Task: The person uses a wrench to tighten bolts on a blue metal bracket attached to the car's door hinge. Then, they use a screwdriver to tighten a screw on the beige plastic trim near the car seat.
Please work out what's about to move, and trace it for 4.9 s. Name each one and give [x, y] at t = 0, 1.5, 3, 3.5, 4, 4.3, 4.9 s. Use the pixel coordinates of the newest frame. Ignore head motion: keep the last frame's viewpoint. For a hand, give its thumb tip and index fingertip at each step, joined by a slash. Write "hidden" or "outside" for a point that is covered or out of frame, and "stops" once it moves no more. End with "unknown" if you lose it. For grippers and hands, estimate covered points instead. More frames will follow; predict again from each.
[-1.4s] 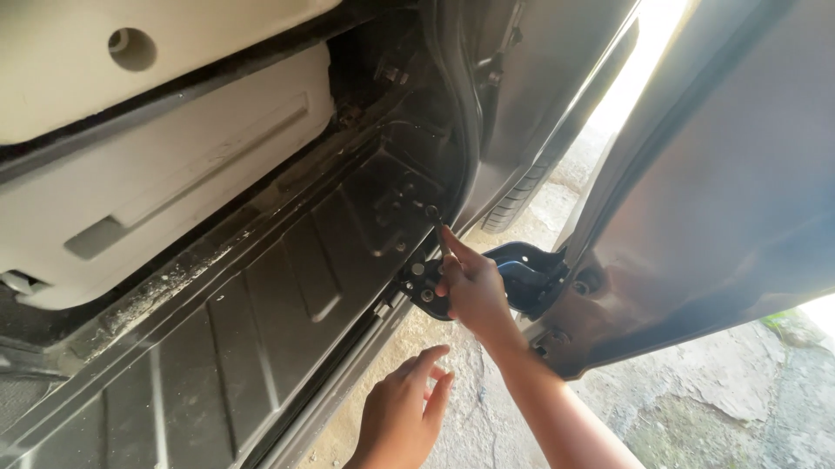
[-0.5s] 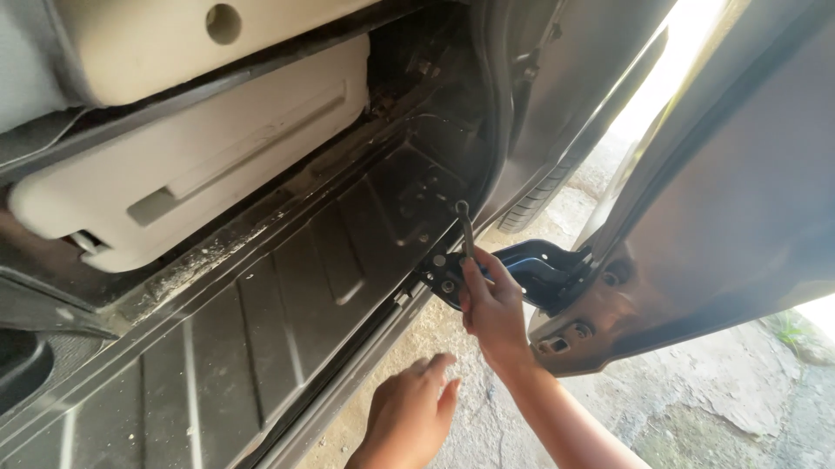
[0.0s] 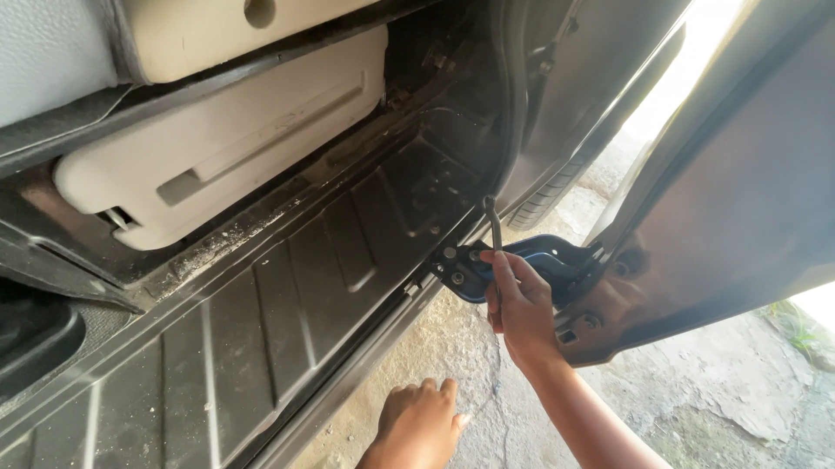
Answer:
silver ring wrench: [497, 242] [390, 334] [386, 352] [515, 356] [575, 357] [577, 355] [592, 340]
left hand: [465, 420]/[448, 397] [314, 316]/[325, 294] [345, 295]/[347, 311] [547, 367]/[534, 346] [583, 359]/[585, 371] [589, 359]/[583, 363] [603, 338]/[594, 339]
right hand: [499, 258]/[479, 258] [399, 348]/[386, 322] [392, 369]/[388, 385] [499, 384]/[486, 382] [549, 390]/[540, 400] [546, 381]/[533, 390] [547, 360]/[539, 371]

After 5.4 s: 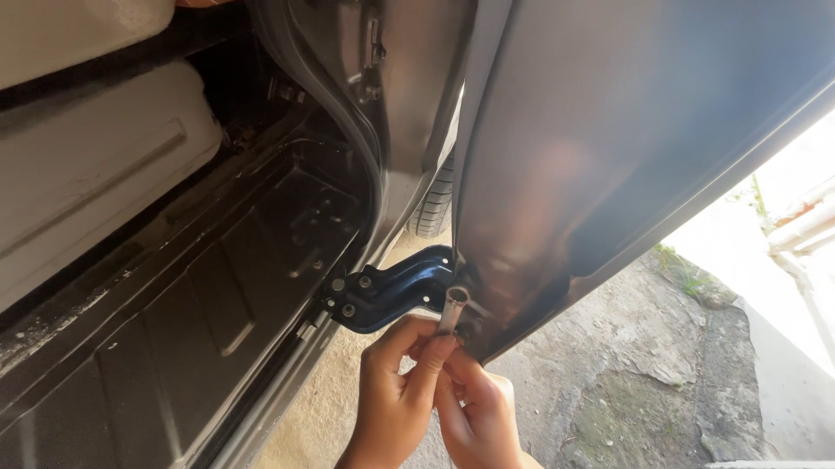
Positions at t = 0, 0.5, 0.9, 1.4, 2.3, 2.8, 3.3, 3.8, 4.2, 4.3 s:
silver ring wrench: [444, 341] [420, 364] [379, 390] [345, 395] [125, 453] [96, 457] [120, 447] stops
left hand: [449, 337]/[452, 350] [415, 362]/[417, 378] [340, 396]/[344, 385] [277, 429]/[275, 424] outside outside outside outside outside outside
right hand: [434, 368]/[423, 349] [407, 391]/[391, 380] [350, 419]/[353, 444] [307, 418]/[285, 418] outside outside outside/[193, 461] outside outside outside

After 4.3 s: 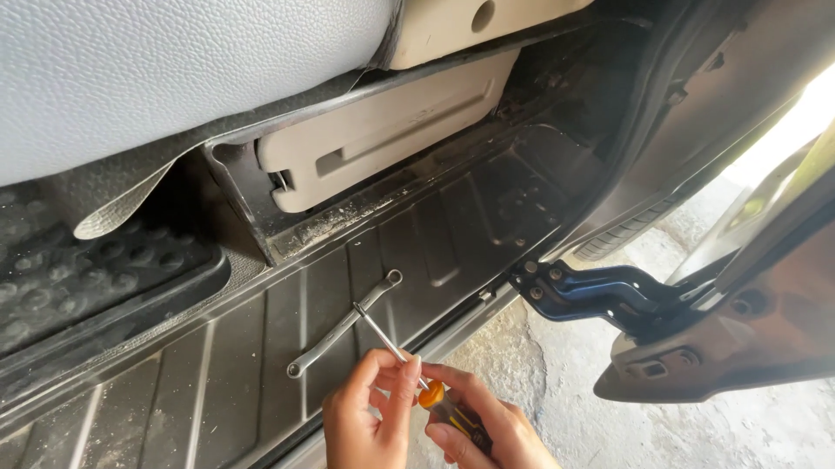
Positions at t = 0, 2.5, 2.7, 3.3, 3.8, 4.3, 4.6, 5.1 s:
yellow and black screwdriver: [429, 392] hidden [555, 328] [632, 200] [605, 167] [616, 151] stops

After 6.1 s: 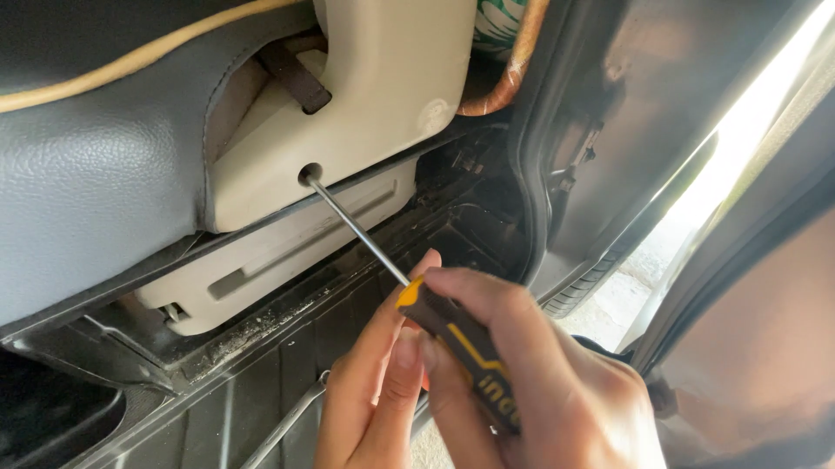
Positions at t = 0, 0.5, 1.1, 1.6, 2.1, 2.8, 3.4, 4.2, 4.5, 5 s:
yellow and black screwdriver: [412, 292] [413, 287] [412, 289] [414, 291] [424, 273] [426, 274] [428, 289] [432, 269] [434, 275] [436, 267]
left hand: [406, 344]/[433, 261] [383, 342]/[421, 269] [384, 350]/[426, 275] [388, 307]/[434, 260] [399, 289]/[434, 270] [397, 285]/[452, 269] [395, 277]/[451, 268] [400, 264]/[454, 247] [402, 259]/[456, 250] [403, 255]/[454, 244]
right hand: [436, 327]/[432, 279] [450, 310]/[423, 270] [441, 334]/[429, 278] [481, 344]/[428, 310] [446, 314]/[432, 269] [407, 329]/[442, 268] [454, 372]/[465, 302] [465, 345]/[464, 280] [472, 341]/[480, 277] [428, 277]/[439, 237]

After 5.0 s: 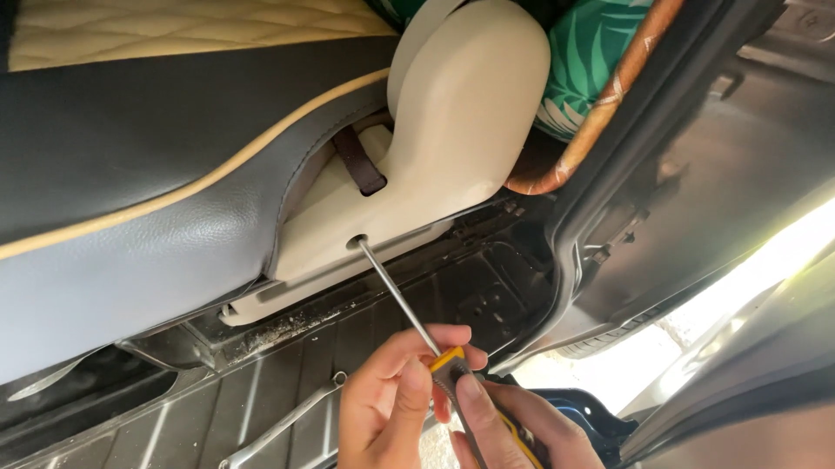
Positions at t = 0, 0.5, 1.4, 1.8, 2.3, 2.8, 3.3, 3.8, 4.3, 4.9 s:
yellow and black screwdriver: [445, 358] [445, 366] [439, 359] [445, 365] [433, 365] [424, 366] [434, 364] [434, 365] [437, 363] [433, 378]
left hand: [416, 360]/[465, 339] [417, 369]/[465, 343] [413, 366]/[459, 346] [425, 374]/[449, 359] [413, 374]/[452, 364] [408, 363]/[436, 357] [419, 380]/[459, 353] [427, 375]/[424, 387] [436, 363]/[472, 398] [441, 363]/[461, 403]
right hand: [438, 360]/[455, 323] [430, 380]/[438, 307] [470, 465]/[483, 370] [473, 425]/[477, 360] outside/[471, 398] [449, 447]/[448, 403] outside/[494, 397] [460, 457]/[481, 398] [454, 457]/[484, 409] outside/[476, 434]

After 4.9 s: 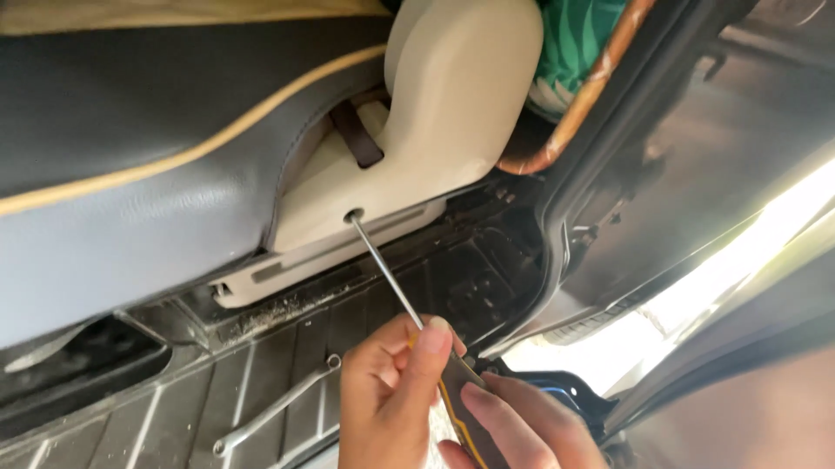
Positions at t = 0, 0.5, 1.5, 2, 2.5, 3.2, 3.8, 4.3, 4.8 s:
yellow and black screwdriver: [429, 340] [418, 334] [415, 335] [414, 334] [426, 335] [423, 331] [429, 321] [424, 332] [436, 320]
left hand: [437, 325]/[456, 365] [429, 328]/[465, 351] [393, 343]/[455, 348] [395, 364]/[413, 334] [411, 348]/[436, 348] [409, 340]/[463, 364] [417, 337]/[444, 364] [400, 328]/[458, 331] [402, 339]/[465, 315]

